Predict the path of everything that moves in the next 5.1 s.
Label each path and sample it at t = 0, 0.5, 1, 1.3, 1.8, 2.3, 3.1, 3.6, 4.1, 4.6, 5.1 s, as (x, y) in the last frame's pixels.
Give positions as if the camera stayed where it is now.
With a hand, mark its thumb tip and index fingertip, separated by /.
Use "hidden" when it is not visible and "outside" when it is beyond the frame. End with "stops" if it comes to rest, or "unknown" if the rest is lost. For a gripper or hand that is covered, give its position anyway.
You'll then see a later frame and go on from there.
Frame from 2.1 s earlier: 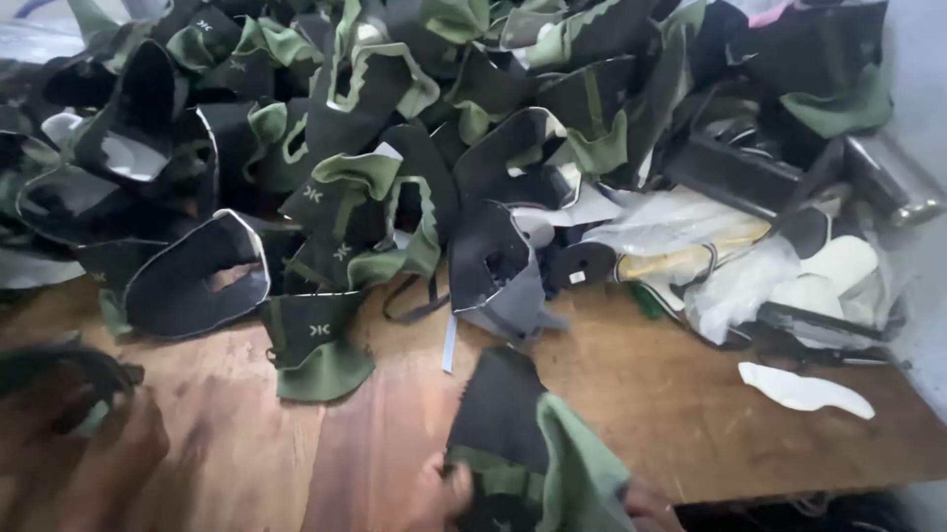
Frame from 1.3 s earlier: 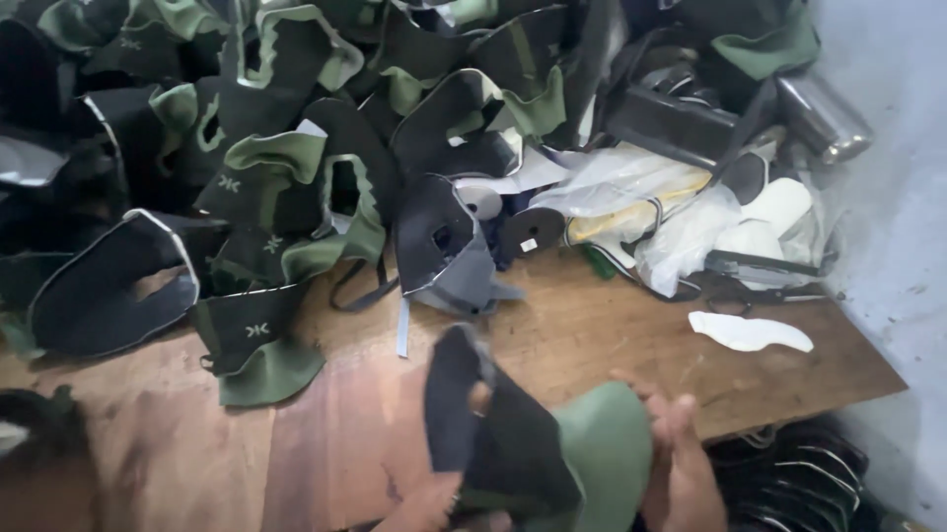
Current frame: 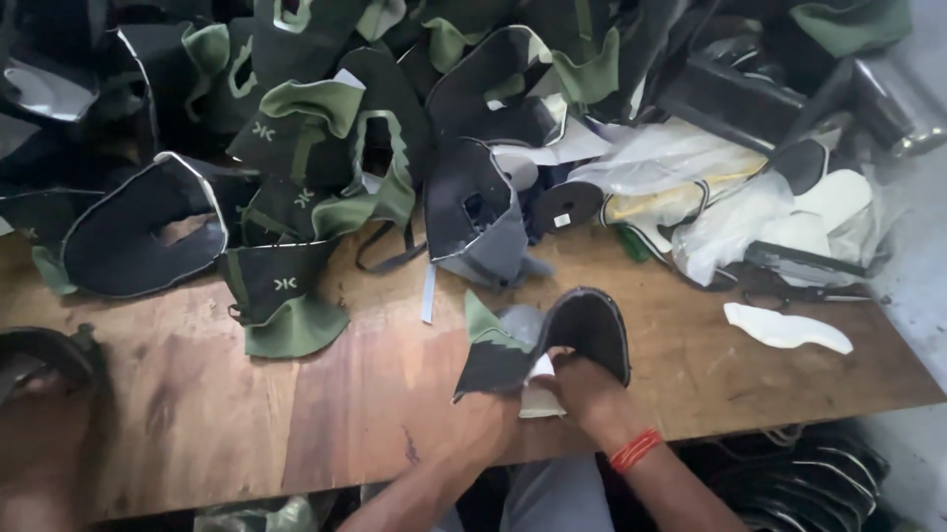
black and green shoe upper: (536, 343) (545, 344) (542, 352) (545, 321) (564, 304) (580, 335) (559, 360) (589, 370) (533, 355) (538, 336) (537, 358)
left hand: (513, 402)/(519, 385) (514, 386)/(520, 370) (540, 423)/(536, 416) (544, 403)/(538, 378) (550, 403)/(542, 368) (551, 387)/(553, 374) (556, 401)/(570, 358) (567, 373)/(548, 364) (509, 374)/(518, 356) (519, 390)/(526, 356) (539, 351)/(541, 306)
right hand: (538, 383)/(553, 362) (544, 383)/(561, 367) (547, 393)/(548, 380) (535, 347)/(535, 344) (546, 361)/(560, 351) (580, 372)/(584, 363) (546, 378)/(541, 371) (548, 418)/(540, 392) (547, 382)/(534, 341) (553, 393)/(555, 382) (554, 404)/(552, 370)

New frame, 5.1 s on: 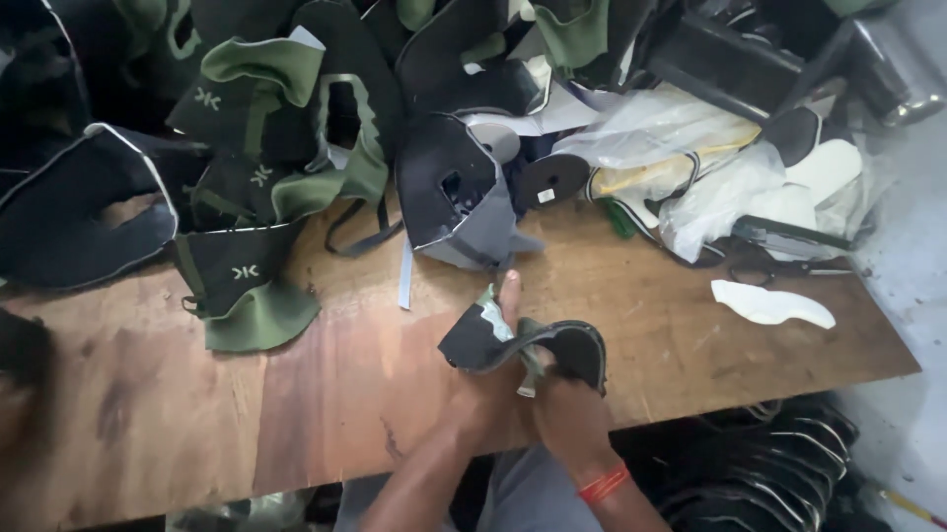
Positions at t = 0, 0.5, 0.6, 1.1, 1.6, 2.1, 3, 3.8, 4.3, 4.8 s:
black and green shoe upper: (521, 343) (542, 335) (537, 356) (523, 348) (517, 329) (532, 361) (534, 358) (531, 355) (467, 329) (484, 330)
left hand: (523, 336)/(525, 290) (532, 365)/(545, 345) (531, 379)/(546, 366) (506, 380)/(513, 354) (515, 346)/(510, 334) (512, 408)/(518, 379) (522, 390)/(539, 371) (571, 420)/(570, 412) (475, 364)/(479, 348) (493, 360)/(500, 345)
right hand: (538, 389)/(536, 354) (545, 383)/(546, 354) (544, 380)/(539, 350) (539, 390)/(534, 359) (533, 389)/(532, 344) (551, 393)/(535, 346) (524, 388)/(521, 356) (528, 394)/(517, 353) (528, 370)/(522, 343) (548, 334)/(536, 322)

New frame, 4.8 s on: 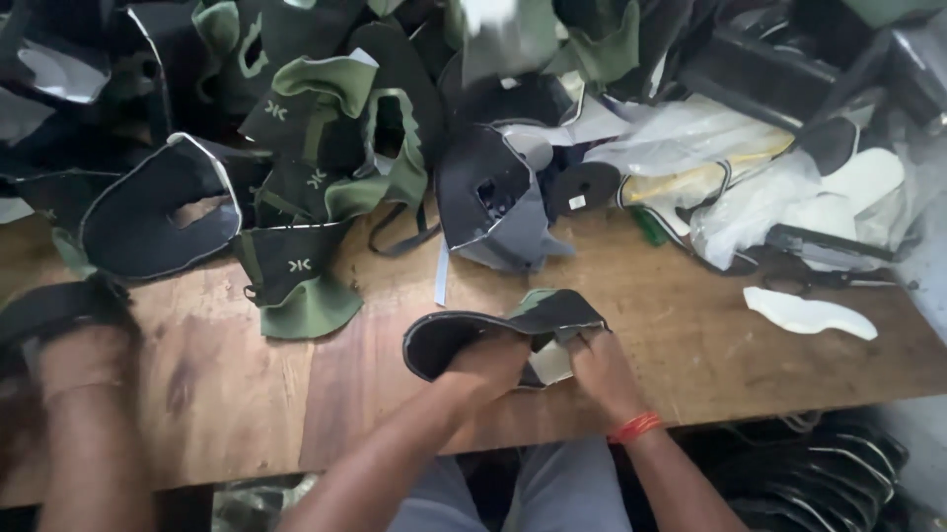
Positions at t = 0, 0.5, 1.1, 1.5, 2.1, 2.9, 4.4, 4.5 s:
black and green shoe upper: (506, 331) (510, 330) (524, 333) (523, 335) (507, 335) (508, 338) (510, 350) (512, 349)
left hand: (515, 360)/(522, 347) (525, 379)/(527, 353) (539, 362)/(534, 359) (539, 344)/(542, 333) (534, 343)/(540, 323) (530, 345)/(533, 322) (508, 356)/(516, 326) (510, 354)/(517, 324)
right hand: (568, 335)/(556, 324) (544, 334)/(540, 318) (572, 339)/(570, 322) (564, 355)/(559, 336) (560, 363)/(558, 341) (566, 358)/(556, 329) (538, 435)/(542, 364) (539, 441)/(535, 365)

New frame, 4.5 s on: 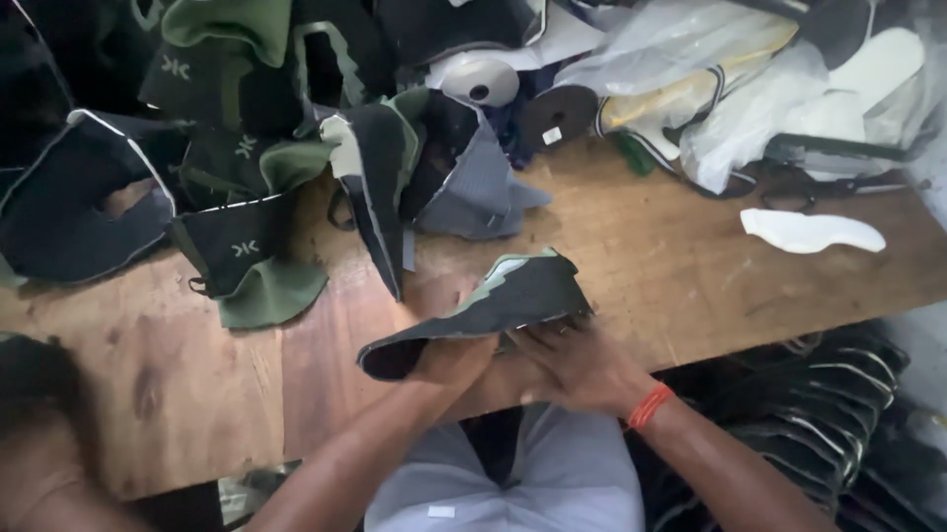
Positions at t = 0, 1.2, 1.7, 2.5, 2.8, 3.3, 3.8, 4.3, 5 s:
black and green shoe upper: (488, 310) (493, 314) (569, 310) (582, 310) (578, 311) (574, 296) (579, 303) (573, 302) (569, 313)
left hand: (487, 314)/(492, 282) (553, 360)/(548, 299) (506, 328)/(506, 301) (512, 312)/(516, 291) (507, 314)/(509, 290) (503, 323)/(492, 320) (507, 330)/(509, 319) (518, 341)/(517, 324) (502, 367)/(518, 332)
right hand: (523, 404)/(513, 325) (551, 321)/(535, 301) (571, 333)/(539, 306) (548, 317)/(543, 283) (555, 322)/(538, 287) (534, 307)/(549, 277) (546, 303)/(551, 286) (560, 316)/(540, 290) (564, 331)/(543, 299)

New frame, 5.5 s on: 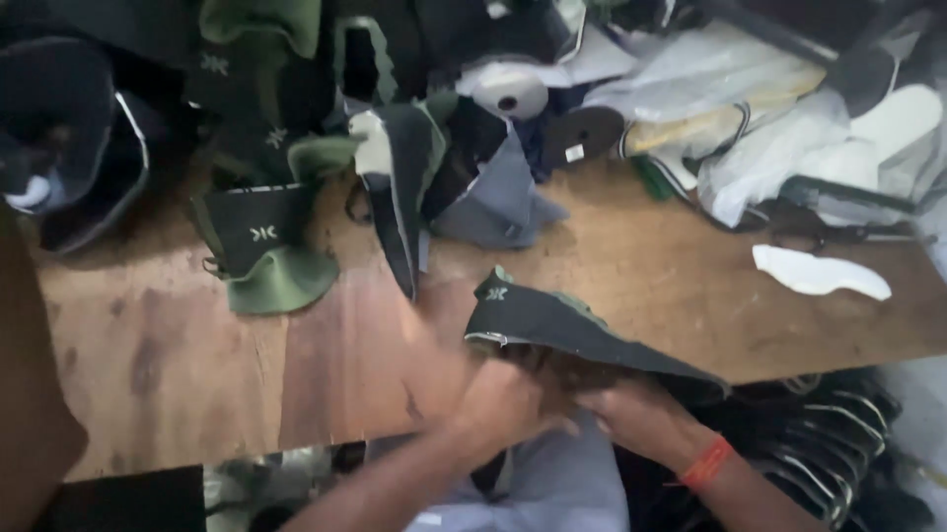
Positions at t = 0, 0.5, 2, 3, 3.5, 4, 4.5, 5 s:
black and green shoe upper: (580, 334) (586, 338) (894, 266) stops
grey-blue shoe upper: (485, 183) (485, 183) (485, 183) (640, 389) (603, 388) (559, 358) (481, 310) (477, 300)
left hand: (569, 423)/(549, 360) (539, 452)/(533, 391) (492, 269)/(488, 211) (565, 442)/(589, 369) (541, 500)/(583, 395) unknown
right hand: (591, 396)/(563, 379) (545, 376)/(535, 341) (802, 331)/(779, 331) unknown

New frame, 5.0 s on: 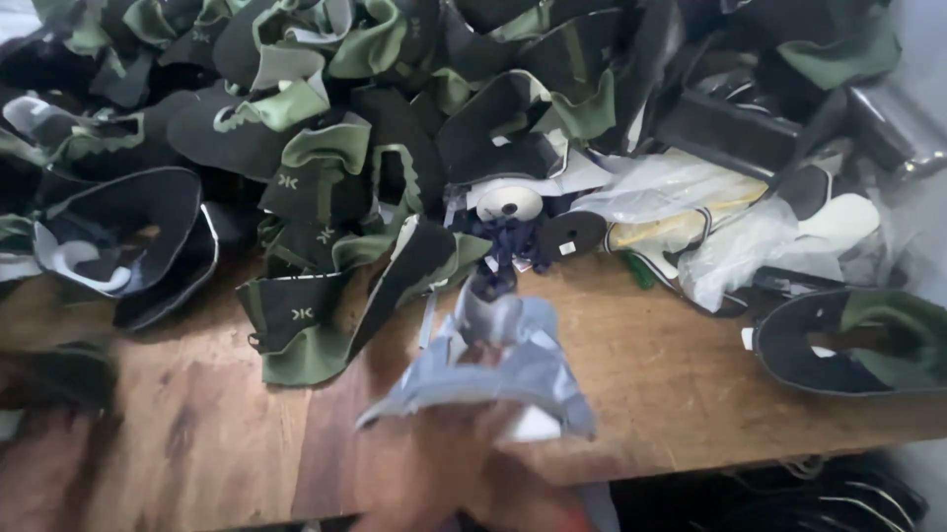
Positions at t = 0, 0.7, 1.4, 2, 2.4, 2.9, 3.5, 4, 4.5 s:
grey-blue shoe upper: (481, 369) (556, 357) (554, 357) (564, 370) (555, 338) (582, 336) (593, 355) (567, 371) (580, 372)
left hand: (501, 407)/(519, 364) (527, 411)/(527, 394) (529, 399)/(532, 383) (559, 429)/(555, 395) (563, 429)/(549, 404) (559, 422)/(551, 390) (564, 423)/(561, 380) (569, 410)/(573, 378) (560, 413)/(563, 377)

